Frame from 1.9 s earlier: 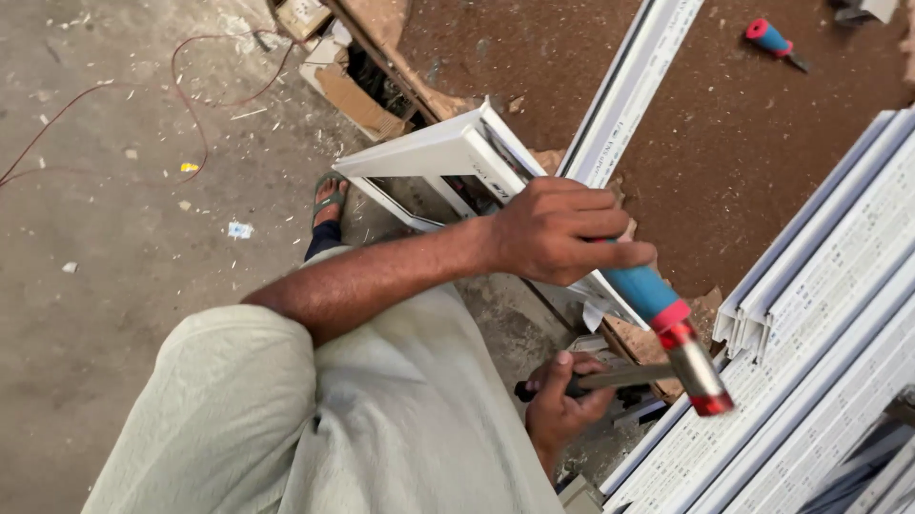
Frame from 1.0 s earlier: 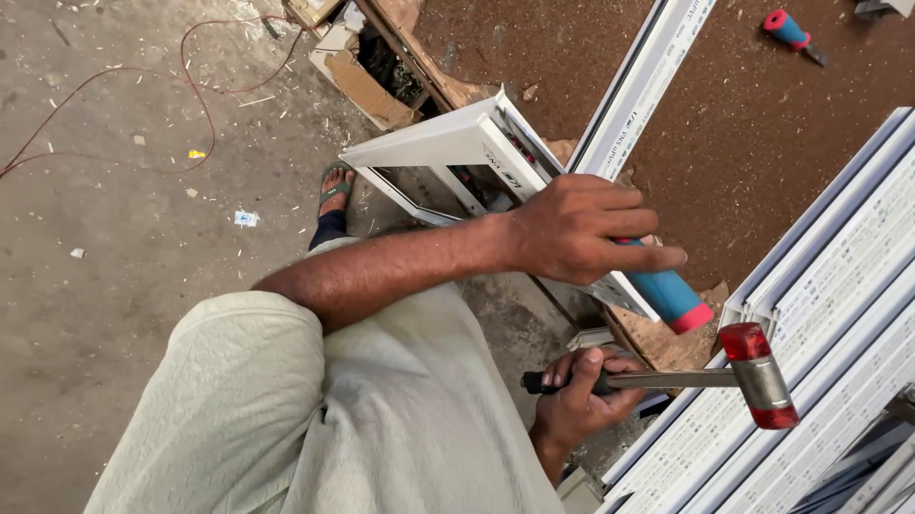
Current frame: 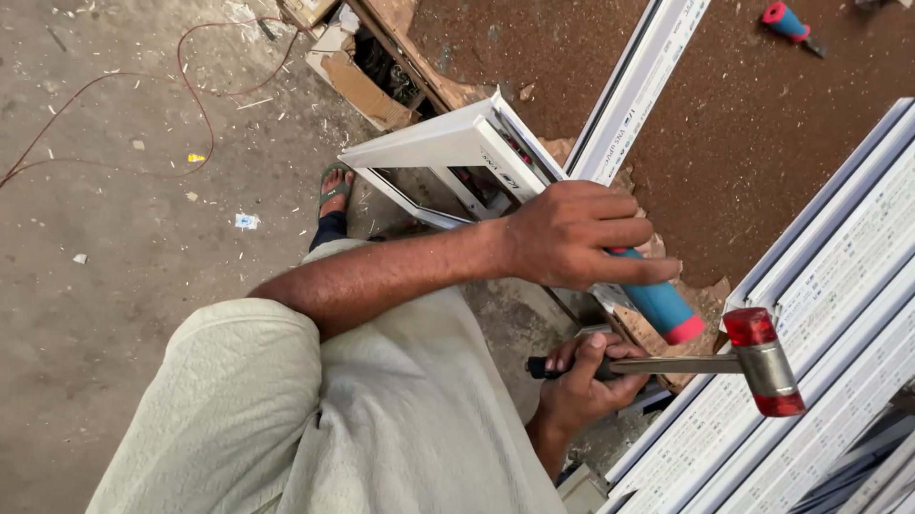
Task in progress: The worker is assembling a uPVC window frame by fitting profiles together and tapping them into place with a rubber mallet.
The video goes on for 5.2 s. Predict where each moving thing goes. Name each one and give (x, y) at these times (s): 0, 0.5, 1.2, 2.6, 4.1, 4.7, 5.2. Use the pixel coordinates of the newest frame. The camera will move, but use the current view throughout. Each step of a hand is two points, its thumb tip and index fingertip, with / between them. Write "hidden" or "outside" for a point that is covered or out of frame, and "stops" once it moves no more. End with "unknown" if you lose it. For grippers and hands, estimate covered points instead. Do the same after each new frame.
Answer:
white uPVC window frame: (486, 174) (486, 174) (552, 227) (524, 314) (500, 288) stops
chisel with blue and red handle: (640, 288) (640, 283) (455, 123) (404, 246) (526, 406) (531, 397) (517, 393)
red-faced mallet: (686, 366) (666, 406) (647, 358) (617, 369) (597, 443) (580, 497) outside
left hand: (647, 266)/(681, 267) (640, 256)/(675, 265) (488, 147)/(480, 122) (438, 276)/(438, 245) (510, 411)/(569, 410) (515, 419)/(558, 385) (508, 418)/(528, 384)
right hand: (596, 337)/(612, 351) (587, 357)/(604, 372) (571, 341)/(584, 353) (566, 363)/(581, 367) (530, 430)/(547, 430) (519, 474)/(523, 464) (534, 467)/(533, 468)

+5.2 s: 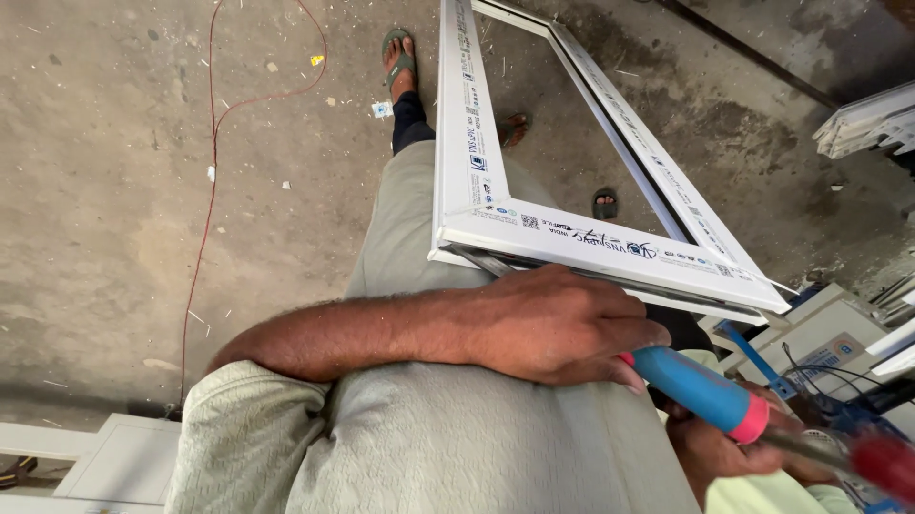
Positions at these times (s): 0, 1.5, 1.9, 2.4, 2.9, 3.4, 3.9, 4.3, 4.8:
chisel with blue and red handle: (639, 360) (624, 335) (650, 375) (650, 337) (639, 328) (600, 301) (639, 319) (637, 306) (624, 287)
red-faced mallet: (808, 450) (741, 410) (759, 393) (787, 413) (752, 392) (767, 395) (805, 393) (776, 393) (718, 344)
left hand: (625, 398)/(657, 343) (617, 373)/(641, 322) (640, 409)/(676, 354) (645, 384)/(667, 323) (639, 370)/(655, 314) (613, 335)/(625, 283) (641, 357)/(657, 304) (642, 345)/(655, 288) (635, 325)/(641, 276)
right hand: (710, 388)/(713, 382) (645, 361)/(659, 358) (708, 317)/(726, 312) (707, 347)/(725, 317) (672, 361)/(697, 320) (665, 353)/(679, 371) (696, 339)/(688, 349) (672, 344)/(685, 351) (661, 340)/(664, 356)

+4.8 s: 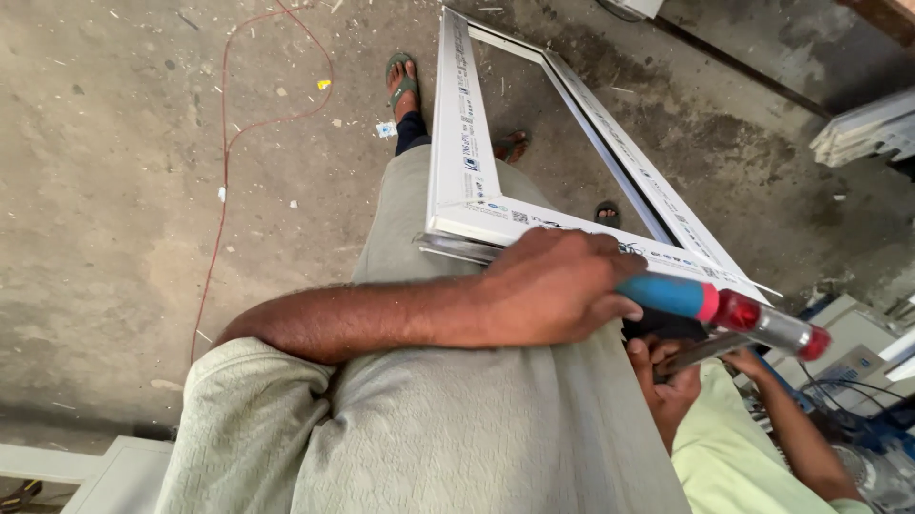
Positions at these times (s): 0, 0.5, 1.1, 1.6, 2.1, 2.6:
chisel with blue and red handle: (622, 287) (653, 327) (658, 326) (655, 350) (644, 359) (619, 307)
red-faced mallet: (722, 344) (782, 334) (788, 392) (797, 425) (782, 440) (726, 394)
left hand: (634, 324)/(639, 276) (652, 363)/(678, 310) (652, 366)/(678, 304) (641, 394)/(681, 333) (631, 397)/(670, 340) (615, 367)/(652, 314)
right hand: (665, 341)/(669, 358) (674, 333)/(687, 331) (685, 354)/(730, 333) (679, 371)/(694, 354) (675, 349)/(687, 298) (678, 396)/(668, 396)

